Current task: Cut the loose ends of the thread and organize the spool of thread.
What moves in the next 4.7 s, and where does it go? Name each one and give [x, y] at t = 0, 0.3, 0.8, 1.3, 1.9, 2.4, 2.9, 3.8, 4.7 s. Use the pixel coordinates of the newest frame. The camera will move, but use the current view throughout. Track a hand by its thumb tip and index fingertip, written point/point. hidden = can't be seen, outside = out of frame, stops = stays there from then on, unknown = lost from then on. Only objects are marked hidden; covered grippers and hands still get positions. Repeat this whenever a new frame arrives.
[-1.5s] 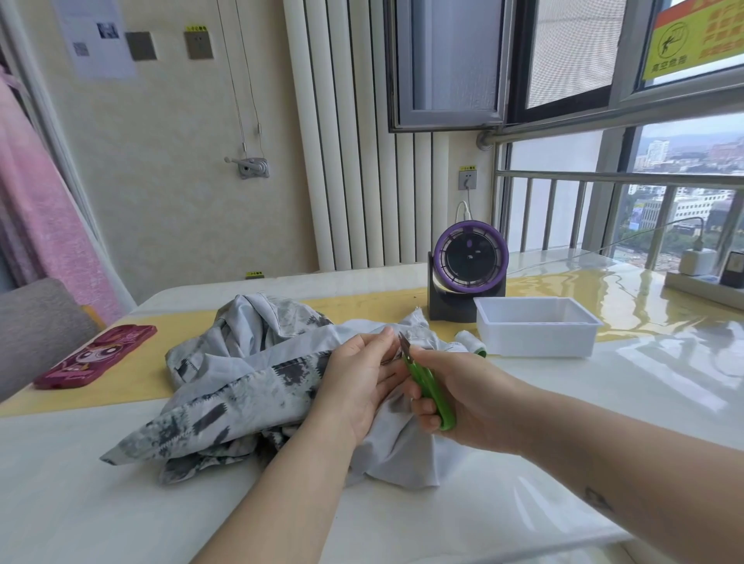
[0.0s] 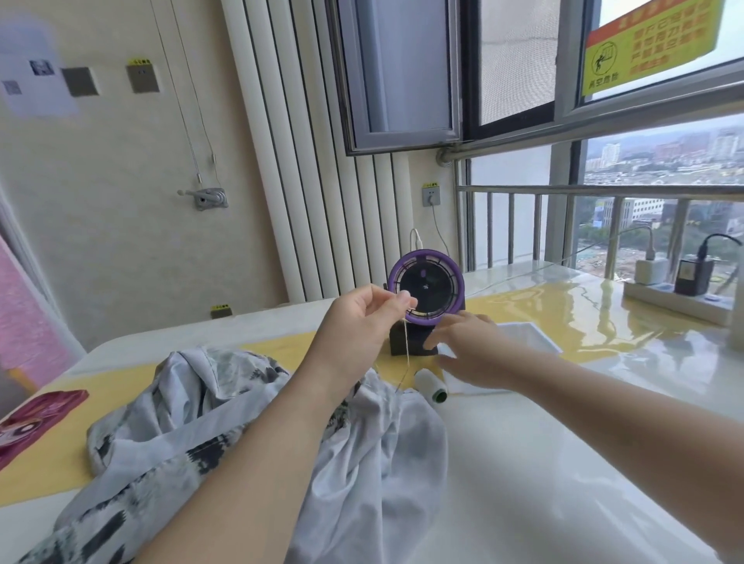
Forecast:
white thread spool: [430, 386] [420, 381] [411, 327] [439, 317] [412, 350] [420, 364] [420, 364] [420, 357] [478, 331]
sewing needle with white thread: [406, 323] [398, 326] [377, 295] [405, 316] [433, 337] [434, 345] [433, 342] hidden hidden
left hand: [408, 289]/[416, 304] [395, 289]/[403, 301] [371, 269]/[373, 274] [388, 275]/[377, 277] [411, 332]/[414, 331] [426, 352]/[420, 344] [427, 352]/[422, 347] [432, 344]/[426, 339] [458, 365]/[467, 349]
right hand: [427, 350]/[420, 338] [415, 381]/[435, 367] [407, 332]/[389, 345] [428, 310]/[416, 330] [445, 313]/[431, 311] [449, 314]/[460, 308] [450, 312]/[461, 307] [430, 325]/[435, 323] [481, 318]/[477, 311]

